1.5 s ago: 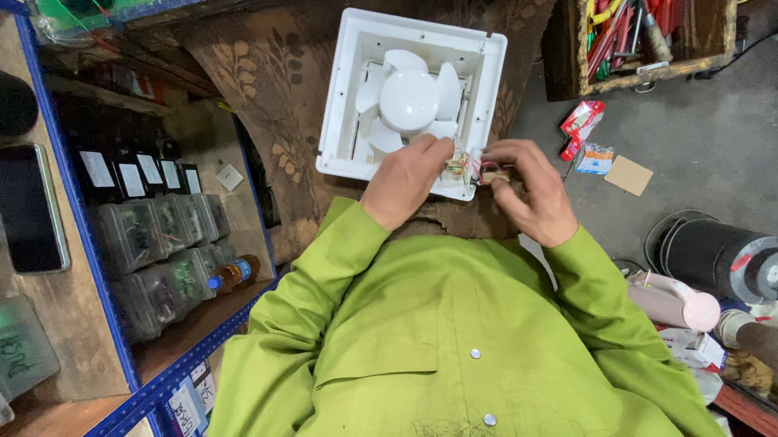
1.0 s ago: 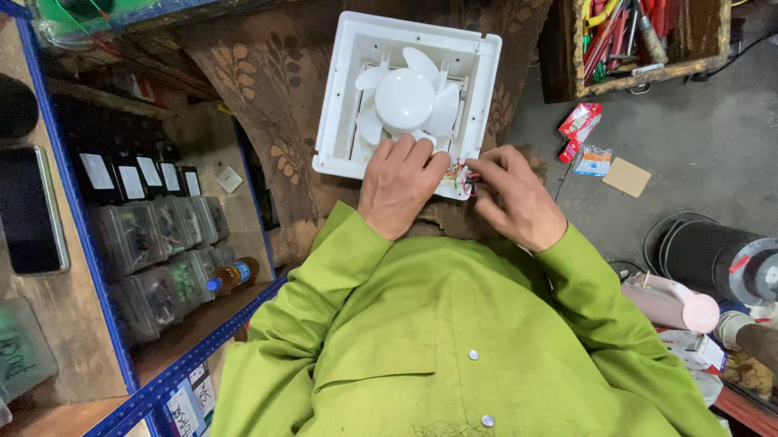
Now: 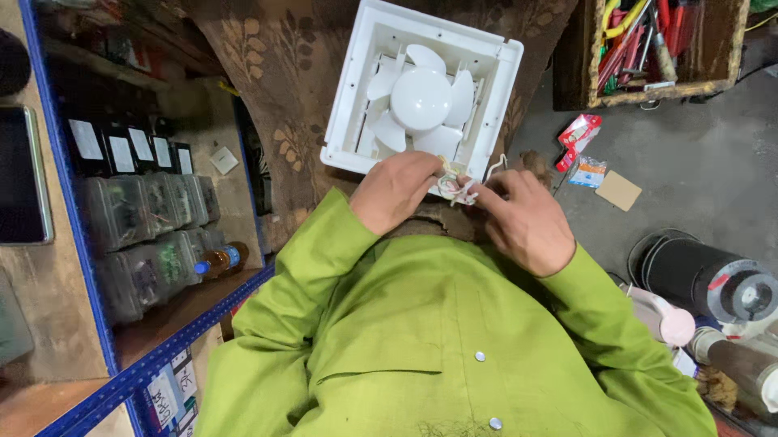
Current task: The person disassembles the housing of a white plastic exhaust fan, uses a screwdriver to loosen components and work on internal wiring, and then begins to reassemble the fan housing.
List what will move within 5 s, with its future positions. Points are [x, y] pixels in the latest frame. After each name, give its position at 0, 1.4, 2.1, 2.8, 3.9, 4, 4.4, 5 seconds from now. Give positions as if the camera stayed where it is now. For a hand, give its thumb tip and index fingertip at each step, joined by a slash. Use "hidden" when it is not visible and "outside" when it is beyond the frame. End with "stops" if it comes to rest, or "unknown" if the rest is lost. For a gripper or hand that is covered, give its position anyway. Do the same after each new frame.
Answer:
left hand: [433, 176]/[439, 170] [435, 176]/[446, 172] [434, 185]/[440, 174] [437, 189]/[446, 175] [453, 200]/[448, 174] [452, 199]/[444, 176] [451, 202]/[452, 179] [450, 205]/[452, 177]
right hand: [490, 213]/[476, 198] [461, 201]/[460, 185] [466, 204]/[460, 185] [458, 208]/[469, 190] [453, 197]/[459, 175] [450, 199]/[459, 174] [452, 200]/[468, 177] [450, 205]/[454, 172]

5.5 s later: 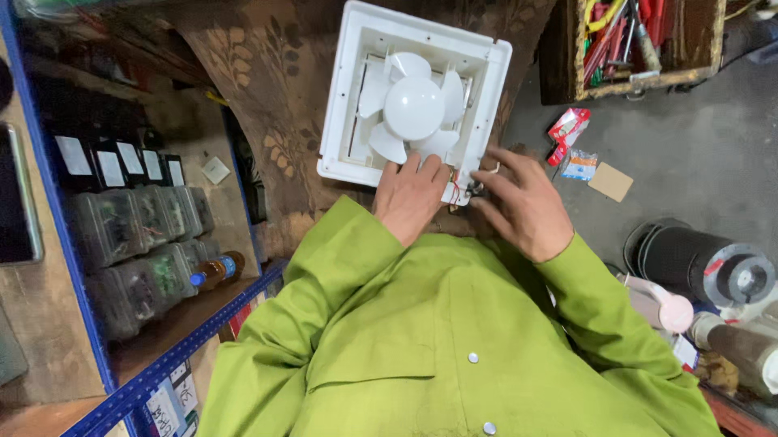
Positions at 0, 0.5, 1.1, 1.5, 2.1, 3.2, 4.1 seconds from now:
small black capacitor: [475, 188] [469, 187] [476, 170] [453, 172] [445, 162] [456, 169] [451, 165]
left hand: [441, 198]/[442, 171] [435, 179]/[448, 164] [441, 197]/[453, 173] stops
right hand: [473, 205]/[468, 181] [458, 213]/[463, 196] [482, 181]/[485, 157] [458, 185]/[453, 165] [438, 158]/[471, 157] [460, 182]/[460, 167] [456, 165]/[465, 155]

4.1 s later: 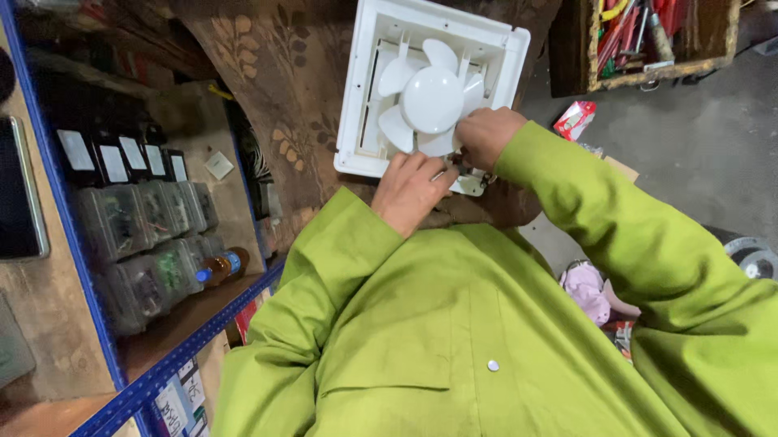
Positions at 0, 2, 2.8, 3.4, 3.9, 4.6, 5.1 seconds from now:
small gray cover plate: hidden outside [461, 165] [467, 158] [461, 166] [464, 161] [479, 158]
left hand: [452, 190]/[451, 173] [452, 190]/[460, 159] [448, 186]/[459, 145] [453, 183]/[460, 142] [456, 185]/[462, 149] [444, 172]/[459, 151] [446, 174]/[440, 176]
right hand: [464, 159]/[472, 149] outside [462, 180]/[471, 141] [470, 175]/[475, 141] [468, 178]/[470, 161] [477, 165]/[478, 154] [491, 162]/[495, 152]

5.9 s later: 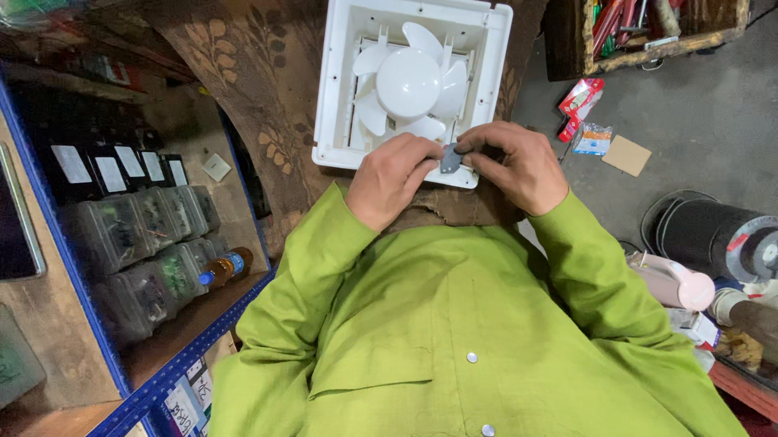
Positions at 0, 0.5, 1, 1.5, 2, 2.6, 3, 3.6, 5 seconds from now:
small gray cover plate: [450, 159] [454, 157] [457, 152] [463, 153] [463, 152] [459, 158] [465, 155] [457, 162] [456, 162]
red-handled screwdriver: hidden hidden hidden hidden hidden hidden hidden outside [512, 201]
left hand: [435, 158]/[443, 152] [445, 163]/[451, 158] [447, 165]/[452, 165] [446, 167]/[449, 166] [450, 167]/[453, 166] [442, 169]/[448, 164] stops
right hand: [465, 156]/[459, 147] [465, 156]/[460, 149] [464, 155]/[460, 149] [470, 164]/[463, 131] [478, 166]/[478, 124] [504, 108]/[509, 64] [668, 23]/outside outside [541, 226]/[524, 201]

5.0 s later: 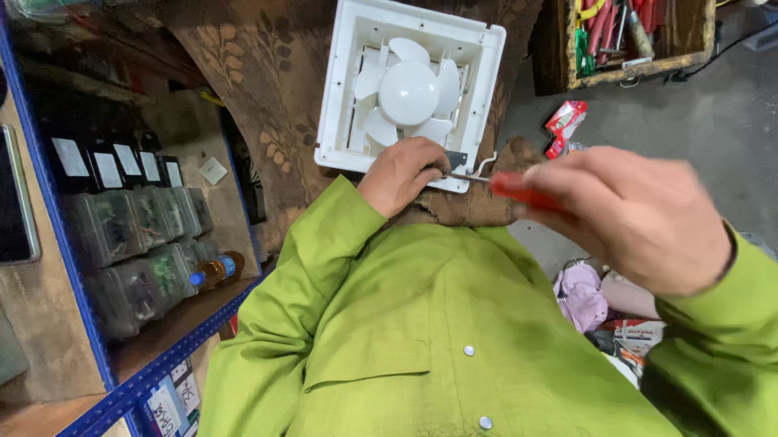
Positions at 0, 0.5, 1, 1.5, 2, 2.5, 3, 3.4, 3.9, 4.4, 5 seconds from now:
red-handled screwdriver: [511, 186] [503, 181] [495, 168] [491, 175] [487, 169] [474, 173] [547, 183] [611, 182] [629, 172] [719, 143] [702, 148]
small metal screw: hidden hidden hidden hidden hidden hidden hidden hidden hidden [495, 78] [493, 93]
left hand: [436, 171]/[444, 170] [433, 177]/[444, 170] [433, 177]/[452, 164] [437, 176]/[452, 160] [435, 175]/[453, 162] [438, 175]/[456, 161] [435, 152]/[440, 150] outside outside [497, 67]/[503, 49] [484, 86]/[489, 82]
right hand: [538, 209]/[522, 185] [510, 206]/[525, 163] [504, 182]/[545, 158] [496, 183]/[533, 174] [529, 170]/[507, 174] [509, 195]/[484, 160] [524, 231]/[556, 178] [614, 205]/[714, 162] [628, 183]/[719, 152] outside [764, 183]/outside

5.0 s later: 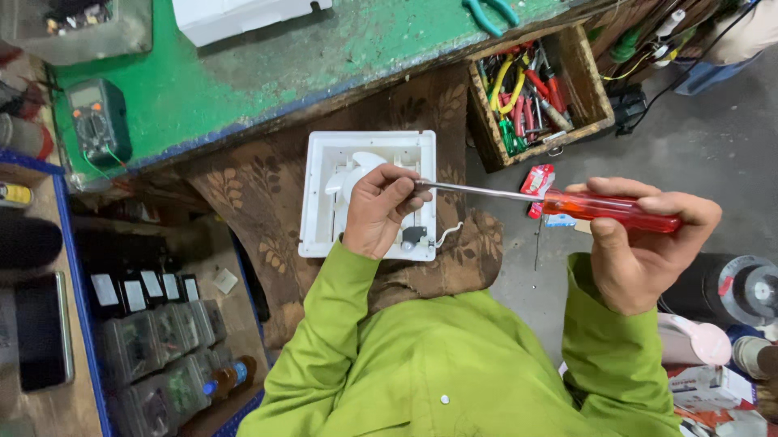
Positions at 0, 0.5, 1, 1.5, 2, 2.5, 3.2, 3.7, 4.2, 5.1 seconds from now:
red-handled screwdriver: [559, 202] [555, 200] [460, 190] [460, 207] [441, 225] [456, 230] [448, 227] [451, 222] [449, 218] [569, 122]
small metal screw: [418, 185] [429, 211] hidden hidden hidden hidden hidden hidden hidden hidden
left hand: [409, 181]/[414, 177] [416, 206]/[421, 171] [439, 218]/[445, 209] [450, 231]/[448, 220] [447, 243]/[460, 223] [425, 263]/[431, 221] [421, 264]/[426, 223] [421, 266]/[422, 223] [421, 266]/[422, 222] [419, 260]/[414, 226]
right hand: [605, 220]/[660, 206] [605, 190]/[598, 177] [451, 200]/[470, 152] [442, 218]/[493, 167] [431, 237]/[496, 221] [471, 253]/[465, 225] [444, 239]/[482, 218] [447, 241]/[496, 211] [446, 232]/[501, 207] [573, 123]/[619, 91]

